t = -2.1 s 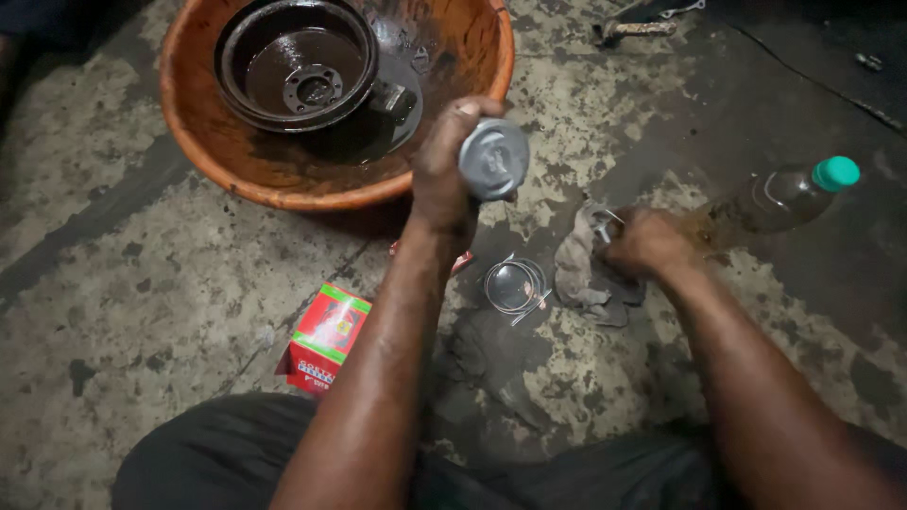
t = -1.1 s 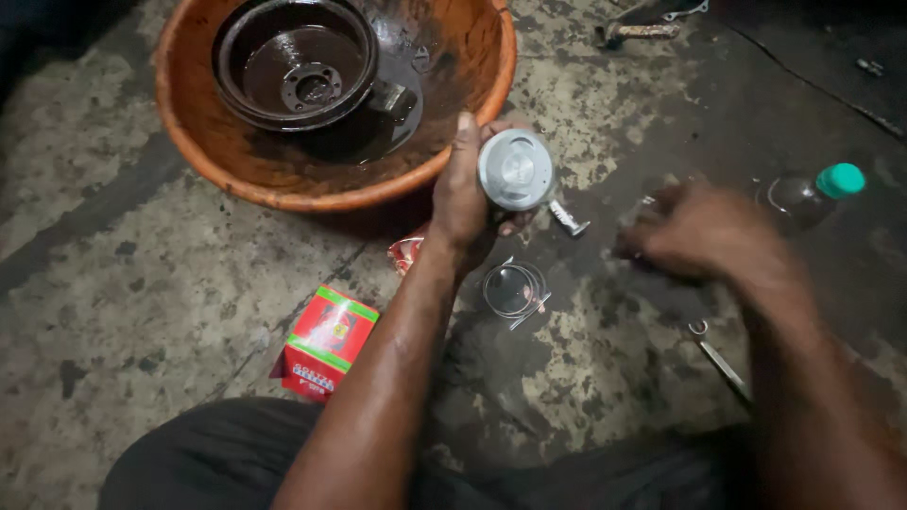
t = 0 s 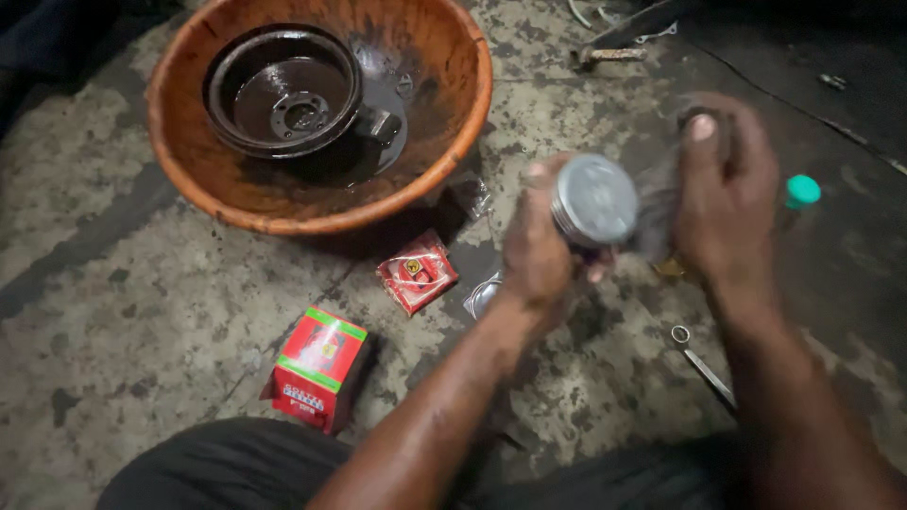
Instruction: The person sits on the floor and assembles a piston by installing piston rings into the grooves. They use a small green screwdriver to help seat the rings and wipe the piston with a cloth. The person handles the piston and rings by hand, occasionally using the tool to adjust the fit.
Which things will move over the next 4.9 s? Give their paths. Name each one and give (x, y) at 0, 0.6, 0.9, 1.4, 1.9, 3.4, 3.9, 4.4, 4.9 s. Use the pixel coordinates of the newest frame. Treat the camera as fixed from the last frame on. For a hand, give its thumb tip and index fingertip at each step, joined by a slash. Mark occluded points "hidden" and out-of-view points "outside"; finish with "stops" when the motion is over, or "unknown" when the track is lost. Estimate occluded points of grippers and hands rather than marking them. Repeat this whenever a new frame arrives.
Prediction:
silver piston: (594, 203) (565, 174) (569, 215) (559, 225) (500, 175) (543, 183) (555, 177) (558, 212) (516, 178)
grey cloth rag: (660, 198) hidden (636, 233) (645, 218) (604, 290) (611, 315) stops
left hand: (527, 165)/(596, 170) (540, 178)/(575, 137) (521, 160)/(580, 157) (535, 174)/(576, 184) (446, 128)/(532, 155) (517, 193)/(528, 139) (536, 205)/(535, 135) (519, 168)/(557, 207) (504, 185)/(528, 155)
right hand: (700, 114)/(682, 109) (572, 209)/(566, 192) (636, 145)/(629, 159) (571, 184)/(585, 184) (576, 240)/(596, 229) (589, 202)/(576, 193) (589, 195)/(583, 186) (563, 268)/(575, 171) (537, 235)/(561, 170)

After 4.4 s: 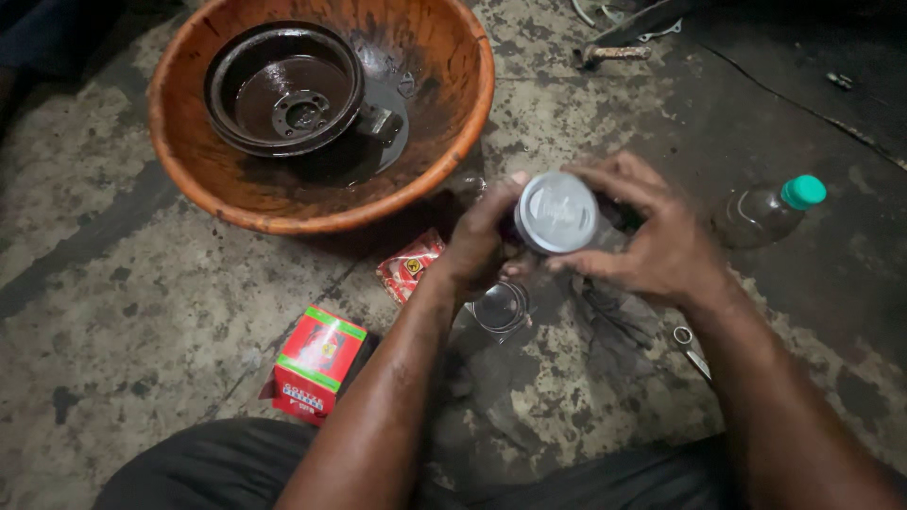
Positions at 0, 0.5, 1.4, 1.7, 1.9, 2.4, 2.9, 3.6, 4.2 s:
silver piston: (556, 214) (514, 180) (551, 187) (541, 187) (544, 187) (548, 173) (549, 172) (546, 175) (554, 169)
left hand: (517, 170)/(555, 208) (502, 186)/(526, 157) (515, 176)/(538, 150) (528, 171)/(522, 140) (517, 173)/(526, 137) (530, 174)/(524, 127) (539, 176)/(529, 131) (545, 195)/(529, 133) (553, 178)/(542, 140)
right hand: (561, 269)/(572, 173) (535, 237)/(559, 172) (604, 194)/(588, 155) (598, 187)/(596, 166) (584, 191)/(580, 176) (563, 212)/(564, 197) (569, 211)/(567, 197) (561, 215)/(561, 199) (573, 205)/(582, 194)

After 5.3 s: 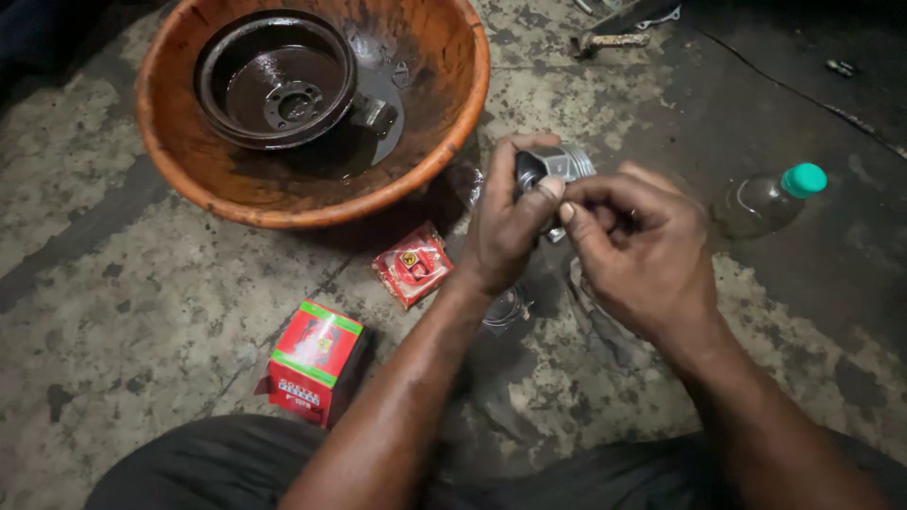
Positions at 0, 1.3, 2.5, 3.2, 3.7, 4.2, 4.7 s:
silver piston: (554, 170) (550, 171) (552, 181) (582, 204) (571, 199) (583, 207) (582, 207)
small green screwdriver: hidden hidden (638, 181) (733, 124) (643, 184) (721, 129) (673, 148)
left hand: (554, 185)/(552, 143) (549, 190)/(547, 131) (548, 168)/(549, 161) (573, 189)/(583, 174) (571, 186)/(579, 173) (576, 190)/(587, 183) (574, 184)/(588, 180)
right hand: (571, 211)/(569, 195) (566, 213)/(565, 196) (634, 159)/(596, 138) (755, 117)/(754, 100) (603, 202)/(604, 196) (751, 97)/(695, 108) (685, 112)/(700, 108)

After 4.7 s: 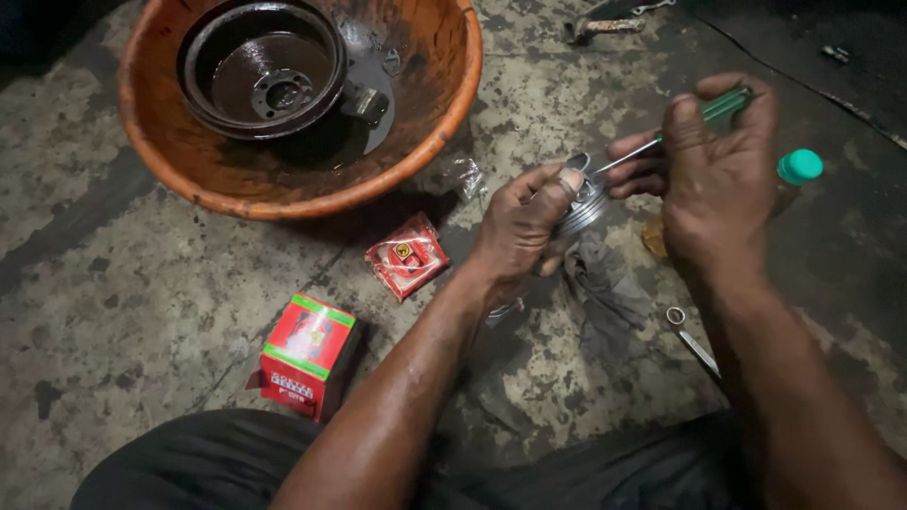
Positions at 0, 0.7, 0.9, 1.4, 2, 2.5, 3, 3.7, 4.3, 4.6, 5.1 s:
silver piston: (580, 197) (579, 202) (574, 201) (556, 200) (554, 201) (557, 201) (560, 202) (544, 190) (551, 167) (562, 165) (479, 212)
small green screwdriver: (673, 135) (660, 134) (658, 134) (637, 134) (629, 141) (636, 138) (643, 136) (636, 149) (606, 160) (618, 159) (589, 212)
left hand: (572, 173)/(585, 169) (580, 183)/(585, 176) (574, 182)/(577, 178) (548, 175)/(556, 185) (551, 184)/(554, 182) (526, 178)/(548, 190) (545, 172)/(564, 185) (522, 153)/(536, 178) (523, 148)/(544, 149) (523, 143)/(555, 144) (482, 207)/(463, 185)
right hand: (685, 98)/(700, 93) (659, 105)/(677, 86) (650, 108)/(673, 87) (614, 128)/(643, 110) (605, 135)/(634, 120) (524, 223)/(539, 206) (630, 125)/(643, 119) (623, 124)/(625, 119) (572, 186)/(574, 149) (556, 215)/(583, 125) (567, 231)/(589, 206)

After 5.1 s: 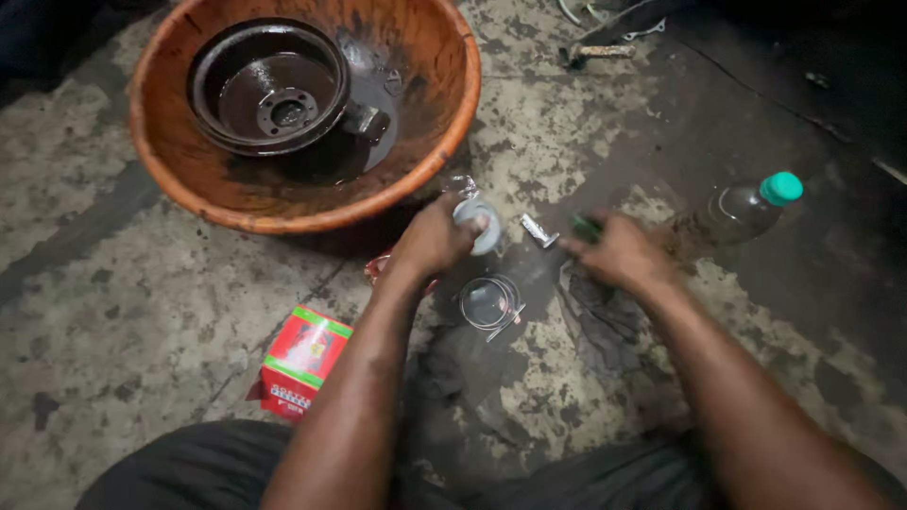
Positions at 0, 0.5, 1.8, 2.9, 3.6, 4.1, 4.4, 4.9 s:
silver piston: (479, 227) (480, 236) (457, 223) (457, 223) (475, 226) (489, 184) (541, 193) (560, 213)
small green screwdriver: (585, 228) (561, 220) (521, 267) (510, 271) (564, 287) stops
thin metal piston ring: hidden hidden hidden (489, 279) (529, 231) (598, 187) (577, 200) (591, 191)
left hand: (482, 222)/(463, 201) (478, 223)/(461, 210) (485, 254)/(490, 245) (472, 285)/(466, 271) (490, 257)/(470, 202) (532, 195)/(483, 150) (558, 229)/(530, 130) (588, 262)/(577, 156)
right hand: (564, 246)/(586, 222) (546, 248)/(562, 211) (511, 287)/(516, 265) (498, 287)/(495, 265) (544, 222)/(535, 218) (611, 179)/(595, 163) (574, 221)/(567, 180) (587, 215)/(585, 156)

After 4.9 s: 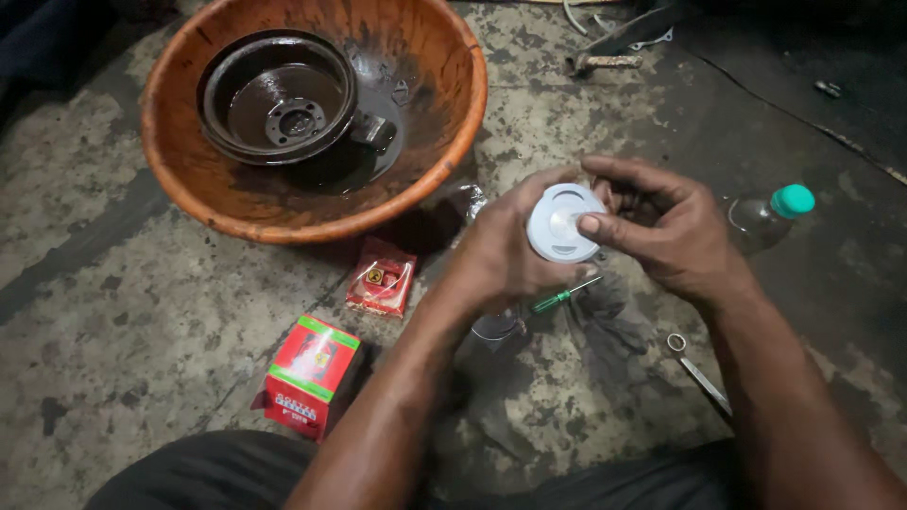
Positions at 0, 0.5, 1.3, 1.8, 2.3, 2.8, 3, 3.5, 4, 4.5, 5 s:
silver piston: (564, 224) (509, 193) (535, 221) (530, 219) (523, 215) (566, 193) (551, 198) (547, 196) (543, 186) (539, 189) (546, 185)
thin metal piston ring: (595, 201) (609, 189) (581, 197) (578, 196) (590, 180) (592, 178) (562, 183) (552, 184) (551, 176) stops
left hand: (592, 272)/(582, 166) (539, 200)/(519, 157) (504, 169)/(554, 179) (494, 164)/(553, 175) (474, 150)/(540, 186) (516, 172)/(550, 157) (497, 175)/(536, 149) (513, 179)/(525, 150) (500, 169)/(511, 128) (494, 167)/(517, 145) (508, 171)/(515, 142)
right hand: (592, 225)/(589, 166) (630, 177)/(624, 164) (589, 211)/(588, 190) (589, 208)/(590, 190) (611, 188)/(611, 176) (610, 188)/(610, 180) (595, 208)/(583, 186) (581, 210)/(572, 194) (587, 201)/(589, 193) (578, 203)/(582, 191) (590, 208)/(579, 192)

